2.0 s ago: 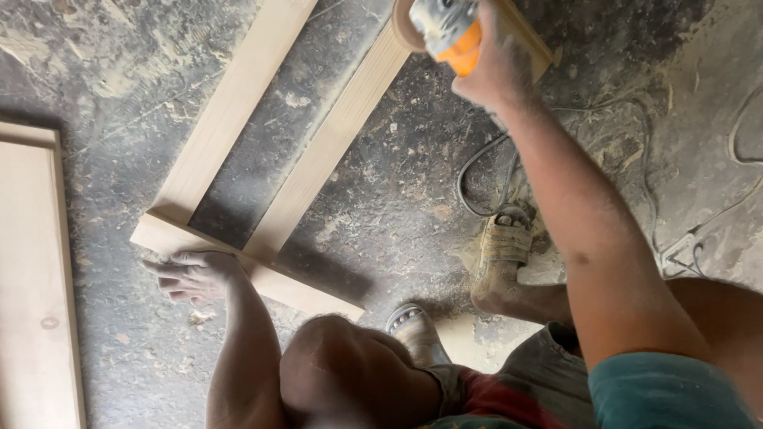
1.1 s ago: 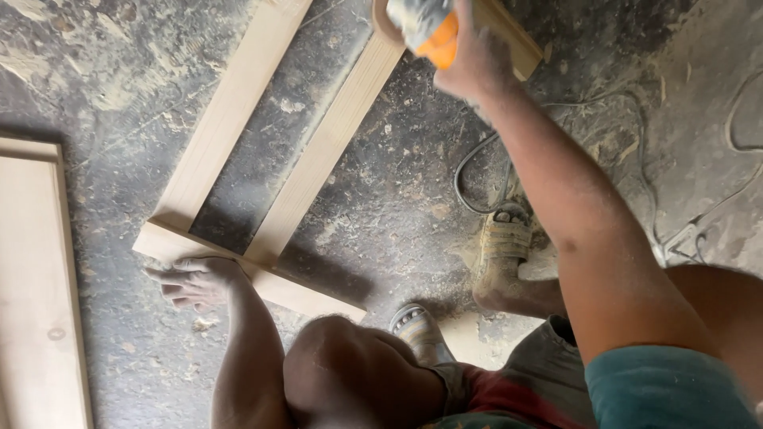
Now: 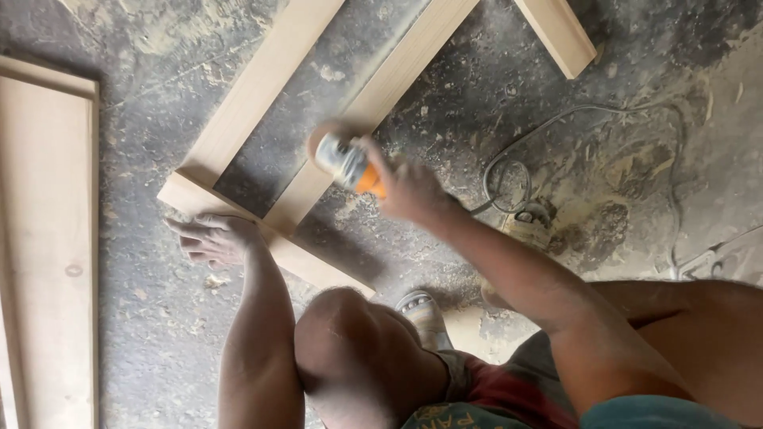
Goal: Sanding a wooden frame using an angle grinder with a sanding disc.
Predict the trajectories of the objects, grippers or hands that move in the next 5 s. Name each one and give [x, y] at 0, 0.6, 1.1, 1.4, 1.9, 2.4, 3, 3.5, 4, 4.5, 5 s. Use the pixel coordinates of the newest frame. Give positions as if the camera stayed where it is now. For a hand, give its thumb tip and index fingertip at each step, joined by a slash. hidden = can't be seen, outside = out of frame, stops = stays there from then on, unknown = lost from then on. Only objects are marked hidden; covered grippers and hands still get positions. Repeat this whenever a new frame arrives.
orange and grey angle grinder: [360, 173] [378, 170] [362, 182] [500, 120] outside [498, 187] [478, 208] [499, 163] [504, 122] [409, 143] [318, 289]
light wooden frame: [399, 72] [399, 72] [399, 72] [399, 72] [399, 72] [399, 72] [399, 72] [399, 72] [248, 155] [244, 247] [248, 316]
left hand: [199, 218]/[170, 221] [196, 213]/[163, 216] [195, 219]/[162, 222] [203, 196]/[165, 221] [186, 248]/[128, 259] [250, 249]/[225, 230] [300, 217]/[273, 189] [300, 197]/[270, 166] [367, 199]/[364, 198] [344, 278]/[348, 272] [318, 337]/[340, 311]
right hand: [386, 178]/[368, 127] [401, 188]/[392, 132] [382, 196]/[368, 144] [493, 167]/[527, 99] [762, 138]/outside [506, 207]/[502, 162] [487, 205]/[472, 189] [506, 173]/[497, 137] [520, 130]/[494, 84] [429, 165]/[389, 112] [339, 285]/[287, 288]

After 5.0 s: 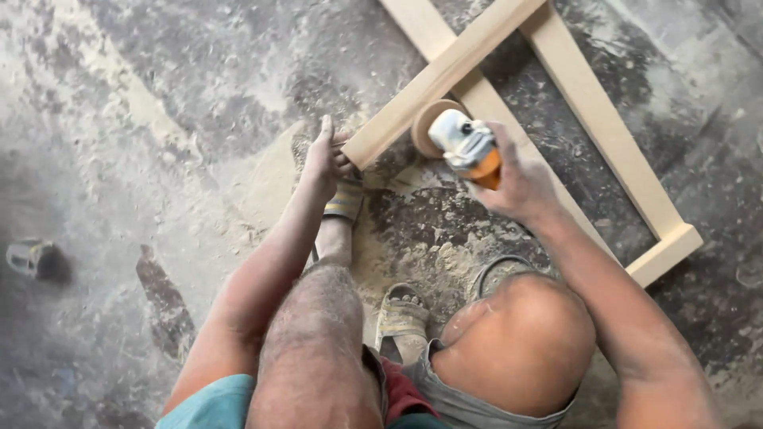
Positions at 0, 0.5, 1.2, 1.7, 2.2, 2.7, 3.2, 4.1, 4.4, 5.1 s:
orange and grey angle grinder: [475, 157] [422, 159] [422, 169] [427, 159] [428, 152] [457, 157] [587, 54] [630, 7] [580, 23] [654, 29]
light wooden frame: [453, 66] [467, 54] [480, 55] [481, 53] [484, 47] [491, 47] [497, 33] [516, 17] [516, 24] [511, 29]
left hand: [325, 117]/[346, 136] [309, 127]/[371, 139] [311, 128]/[380, 139] [305, 126]/[379, 131] [305, 127]/[379, 127] [304, 130]/[378, 132] [312, 126]/[375, 132] [323, 116]/[383, 126] [328, 120]/[385, 130] [328, 125]/[383, 132]
right hand: [469, 178]/[488, 124] [433, 177]/[424, 125] [433, 188]/[422, 137] [436, 178]/[431, 123] [440, 172]/[433, 119] [468, 173]/[467, 119] [577, 78]/[620, 10] [618, 30]/outside [574, 48]/outside [630, 13]/[653, 16]

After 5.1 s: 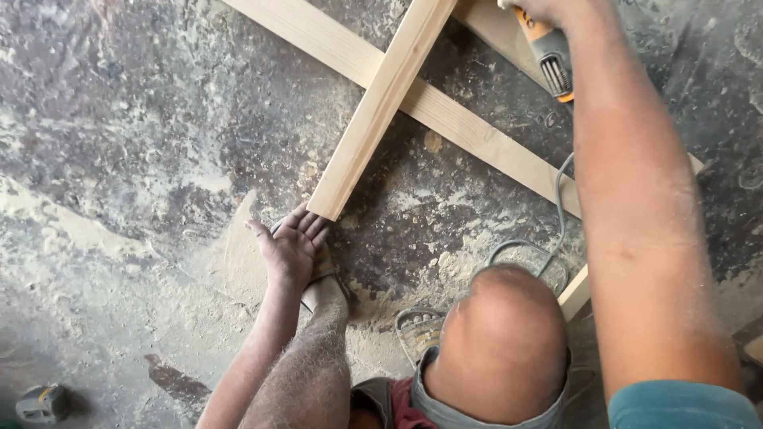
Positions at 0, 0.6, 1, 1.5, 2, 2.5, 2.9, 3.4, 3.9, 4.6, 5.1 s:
orange and grey angle grinder: [539, 30] [497, 9] [397, 146] [498, 1] [342, 208] [357, 171] [342, 230] [434, 105] [574, 53] [511, 96] [509, 95]
light wooden frame: [393, 81] [378, 78] [387, 82] [385, 80] [384, 81] [387, 79] [387, 78] [373, 69] [401, 97] stops
left hand: [244, 224]/[308, 201] [233, 229]/[299, 202] [229, 226]/[295, 201] [228, 224]/[294, 200] [213, 228]/[289, 199] [208, 225]/[287, 197] [203, 225]/[283, 196] [202, 217]/[278, 190] [295, 181]/[299, 206] [415, 48]/[427, 8] [411, 50]/[425, 5]
right hand: [510, 20]/[535, 15] [492, 43]/outside [413, 147]/[409, 93] [474, 22]/outside [370, 214]/[327, 169] [377, 178]/[358, 127] [367, 235]/[326, 194] [441, 119]/[452, 65] [546, 78]/[591, 54] [483, 112]/[543, 98] [484, 106]/[543, 90]

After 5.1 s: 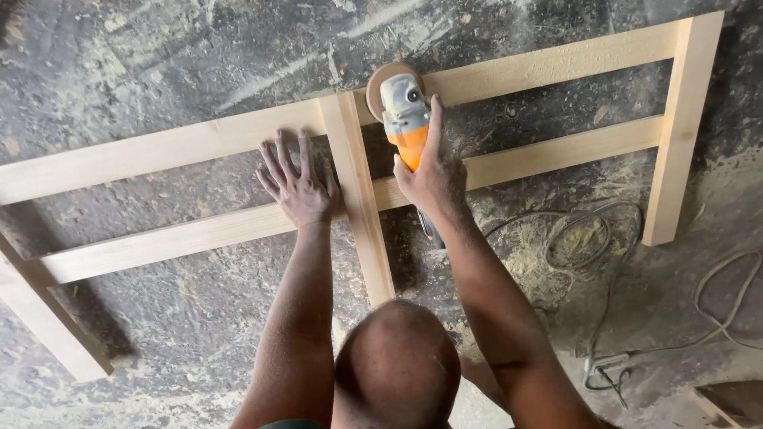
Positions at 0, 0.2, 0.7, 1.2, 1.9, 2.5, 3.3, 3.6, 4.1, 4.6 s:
orange and grey angle grinder: [410, 133] [398, 122] [396, 125] [458, 139] [430, 109] [469, 97] [401, 124] [530, 118] [510, 101] [622, 95]
right hand: [401, 159]/[434, 102] [391, 151]/[426, 92] [388, 159]/[422, 100] [456, 160]/[489, 105] [437, 142]/[466, 76] [466, 134]/[514, 69] [404, 155]/[431, 91] [525, 150]/[568, 89] [503, 136]/[548, 77] [604, 127]/[662, 75]

